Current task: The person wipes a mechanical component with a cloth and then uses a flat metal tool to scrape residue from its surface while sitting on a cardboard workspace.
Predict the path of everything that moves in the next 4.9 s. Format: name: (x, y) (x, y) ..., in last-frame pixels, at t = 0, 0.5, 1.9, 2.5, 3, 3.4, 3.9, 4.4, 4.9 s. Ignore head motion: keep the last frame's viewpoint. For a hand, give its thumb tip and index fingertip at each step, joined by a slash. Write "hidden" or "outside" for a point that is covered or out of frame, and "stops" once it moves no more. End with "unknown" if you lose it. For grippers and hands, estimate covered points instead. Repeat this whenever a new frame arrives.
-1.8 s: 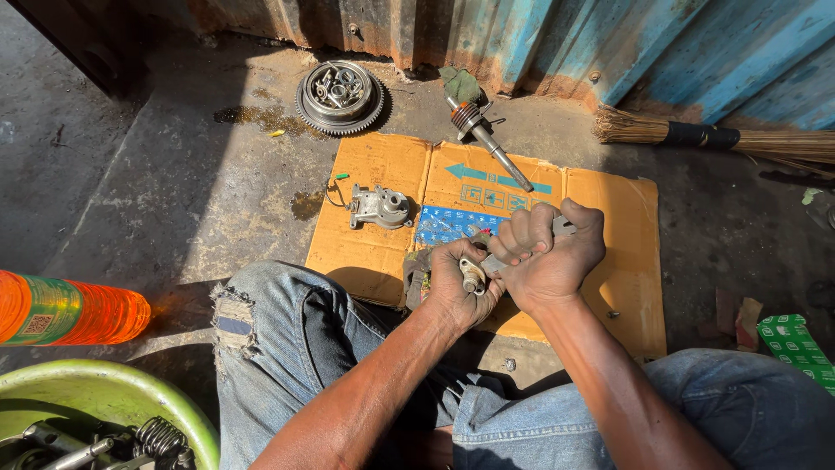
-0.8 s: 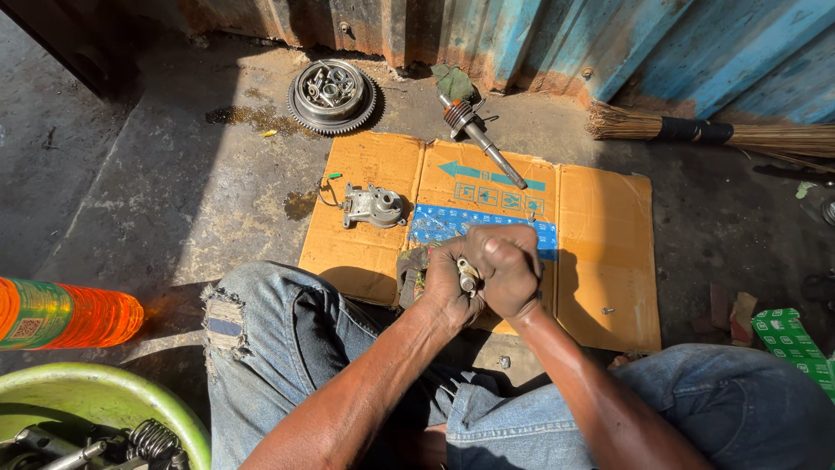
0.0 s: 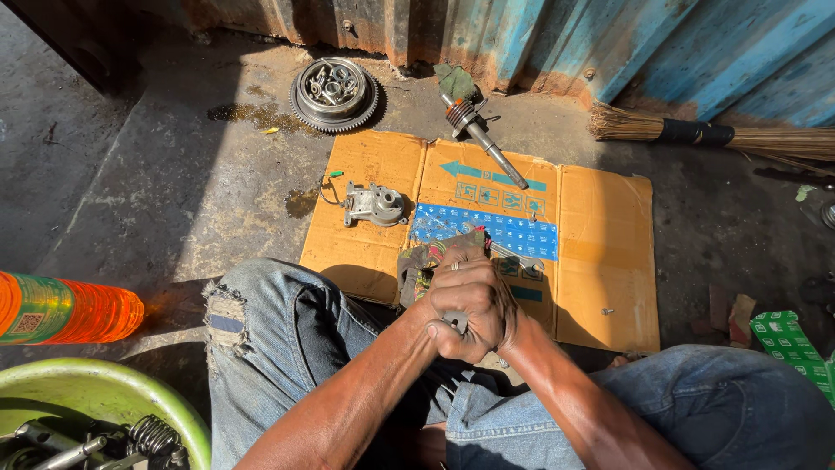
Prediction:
flat metal scraper blade: (454, 319) hidden hidden (457, 311) (490, 257) hidden hidden hidden (508, 252)
left hand: (499, 275)/(490, 277) (477, 255)/(487, 257) (475, 253)/(476, 256) (493, 256)/(483, 273) (469, 244)/(467, 248) (475, 251)/(491, 243) (469, 251)/(470, 252) (472, 252)/(476, 249) (480, 259)/(500, 251)
right hand: (441, 321)/(464, 312) (522, 224)/(516, 266) (469, 269)/(481, 280) (456, 287)/(471, 297) (550, 209)/(536, 251) (545, 213)/(531, 254) (537, 217)/(526, 255) (525, 219)/(518, 255) (536, 201)/(533, 247)

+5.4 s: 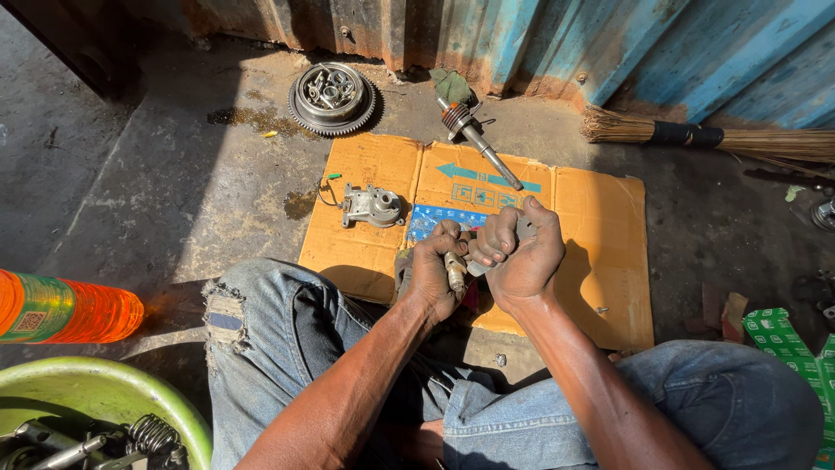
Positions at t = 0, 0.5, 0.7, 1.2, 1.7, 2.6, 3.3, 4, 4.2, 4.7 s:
small flanged metal engine part: (455, 272) (450, 261) (444, 263) (438, 256) (446, 261) stops
flat metal scraper blade: (497, 249) (500, 247) (497, 236) (490, 229) (486, 231) (484, 232) (487, 227) (481, 232) (489, 225) (477, 234)
dirty gray cloth with pink patches: (404, 268) (465, 291) (462, 295) (462, 296) (466, 299) (465, 303) (464, 299) (465, 300) (465, 300) hidden
left hand: (461, 247)/(453, 237) (445, 207)/(456, 217) (432, 202)/(461, 207) (417, 197)/(418, 231) (426, 206)/(426, 226) (421, 204)/(427, 222) (420, 208)/(428, 223) (420, 201)/(426, 222) stops
right hand: (537, 199)/(518, 248) (561, 203)/(515, 217) (520, 195)/(506, 209) (466, 242)/(461, 241) (460, 243)/(460, 253) (459, 243)/(458, 241) (464, 240)/(465, 251) (458, 246)/(458, 252) (466, 239)/(464, 242) (457, 244)/(458, 247)

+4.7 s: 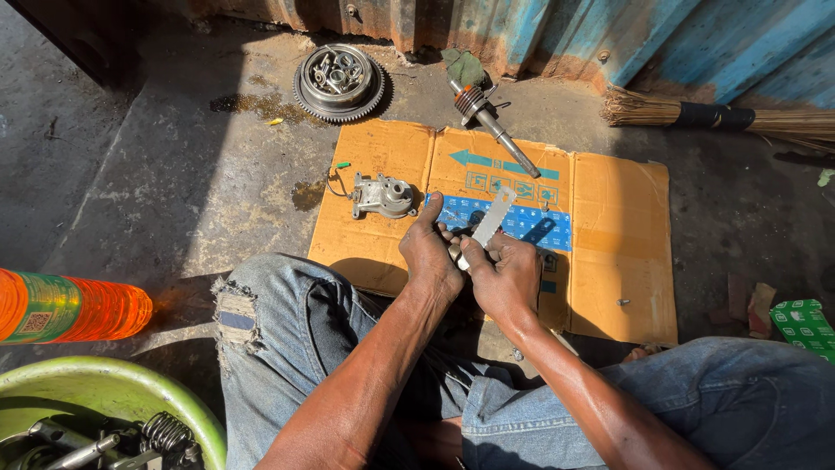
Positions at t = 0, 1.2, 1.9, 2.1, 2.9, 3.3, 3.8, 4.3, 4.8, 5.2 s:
flat metal scraper blade: (488, 226) (500, 232) (494, 219) (494, 216) (519, 205) (519, 211) (511, 216) (513, 218) (519, 221) (509, 220)
left hand: (434, 194)/(437, 221) (428, 214)/(447, 212) (436, 227)/(443, 223) (437, 207)/(453, 217) (417, 186)/(428, 226) (422, 193)/(444, 215) (413, 209)/(439, 227) (417, 214)/(436, 230) stops
right hand: (468, 237)/(469, 240) (466, 239)/(466, 233) (471, 241)/(466, 242) (467, 240)/(461, 240) (489, 227)/(487, 222) (484, 225)/(483, 219) (475, 228)/(480, 237) (476, 229)/(483, 238) (481, 229)/(483, 230) (472, 238)/(473, 240)

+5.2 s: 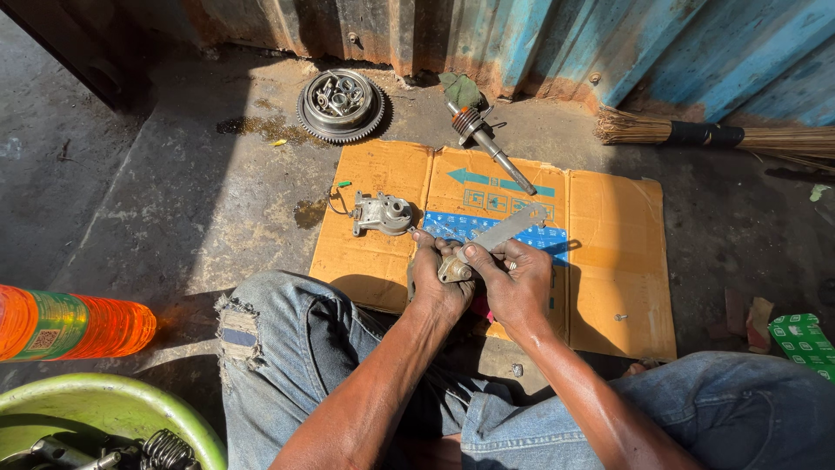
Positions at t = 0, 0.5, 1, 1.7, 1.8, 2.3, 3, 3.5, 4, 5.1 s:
small flanged metal engine part: (454, 269) (448, 263) (440, 216) (436, 223) (434, 222) (467, 225) (466, 232) (453, 226) hidden hidden
flat metal scraper blade: (502, 232) (520, 216) (540, 210) (538, 216) stops
dirty gray cloth with pink patches: (481, 311) (474, 293) (469, 280) (467, 255) (466, 257) (508, 225) (498, 259) (500, 244) (494, 221) (544, 203)
left hand: (413, 231)/(439, 246) (404, 224)/(430, 240) (421, 213)/(426, 212) (441, 228)/(450, 221) (443, 225)/(450, 217) (463, 215)/(467, 212) (459, 228)/(459, 227) (449, 219)/(455, 203) (471, 248)/(490, 254) (438, 205)/(472, 221)
right hand: (468, 251)/(469, 252) (491, 237)/(495, 241) (513, 258)/(547, 215) (484, 262)/(471, 232) (479, 259)/(471, 231) (506, 228)/(488, 232) (504, 235)/(487, 243) (514, 230)/(502, 234) (487, 232)/(517, 212) (542, 191)/(546, 185)

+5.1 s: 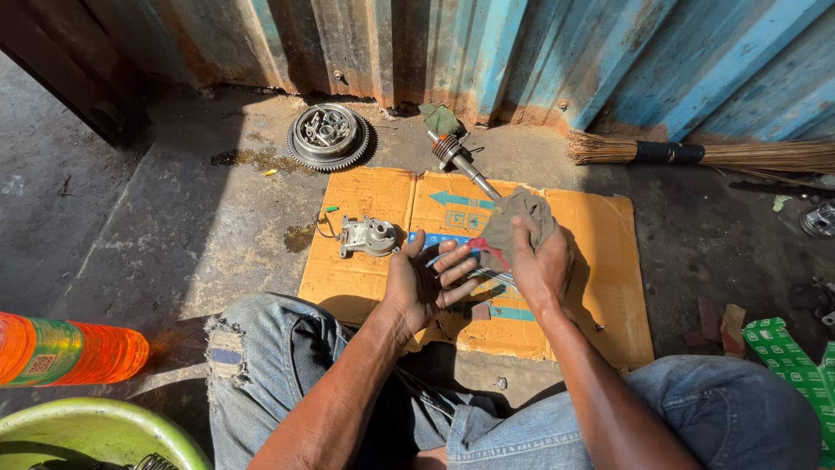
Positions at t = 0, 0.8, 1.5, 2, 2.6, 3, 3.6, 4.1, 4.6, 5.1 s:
small flanged metal engine part: hidden (437, 277) (393, 222) stops
dirty gray cloth with pink patches: (517, 225) (509, 217) (554, 185) (473, 131) (448, 202) (447, 256) (458, 269) (436, 262) (506, 242) (610, 214)
steel shaft with coil spring: (465, 166) (465, 166) (465, 166) (444, 132) (456, 200) (434, 256) (436, 267) (414, 240) (417, 260) (414, 270)
left hand: (419, 231)/(453, 244) (421, 239)/(437, 256) (387, 224)/(386, 225) (398, 224)/(401, 229) (390, 213)/(440, 221) (402, 226)/(445, 228) (445, 230)/(466, 248) (427, 230)/(447, 234) (424, 230)/(440, 234) (420, 224)/(425, 249)
right hand: (513, 214)/(519, 209) (512, 201)/(504, 191) (555, 193)/(568, 174) (455, 166)/(465, 144) (465, 207)/(454, 204) (456, 263)/(447, 255) (451, 275)/(454, 245) (441, 305)/(431, 278) (556, 240)/(537, 217) (623, 208)/(609, 189)

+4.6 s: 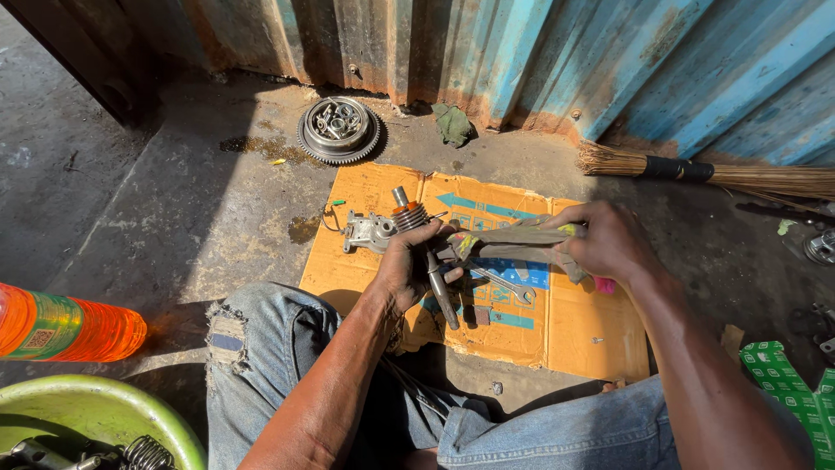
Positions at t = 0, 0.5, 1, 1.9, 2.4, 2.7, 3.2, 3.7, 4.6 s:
flat metal scraper blade: (512, 242) (512, 242) (508, 242) (450, 256) (439, 268) (438, 268) (432, 271) (435, 262) (428, 276)
dirty gray cloth with pink patches: (522, 242) (625, 220) (581, 289) stops
steel shaft with coil spring: (427, 255) (423, 264) (417, 260) (420, 264) (419, 266) (418, 265) (419, 256) (419, 256) (415, 241)
left hand: (432, 226)/(448, 231) (428, 220)/(431, 245) (419, 218)/(416, 244) (402, 219)/(425, 248) (403, 217)/(424, 252) (400, 219)/(424, 245) (404, 222)/(438, 235) (403, 223)/(435, 229) (391, 217)/(423, 233)
right hand: (562, 244)/(545, 220) (630, 217)/(617, 197) (512, 265)/(526, 245) (438, 276)/(435, 267) (431, 290)/(431, 285) (434, 293)/(433, 286) (436, 298)/(441, 296) (439, 293)/(437, 287) (437, 299)/(440, 294)

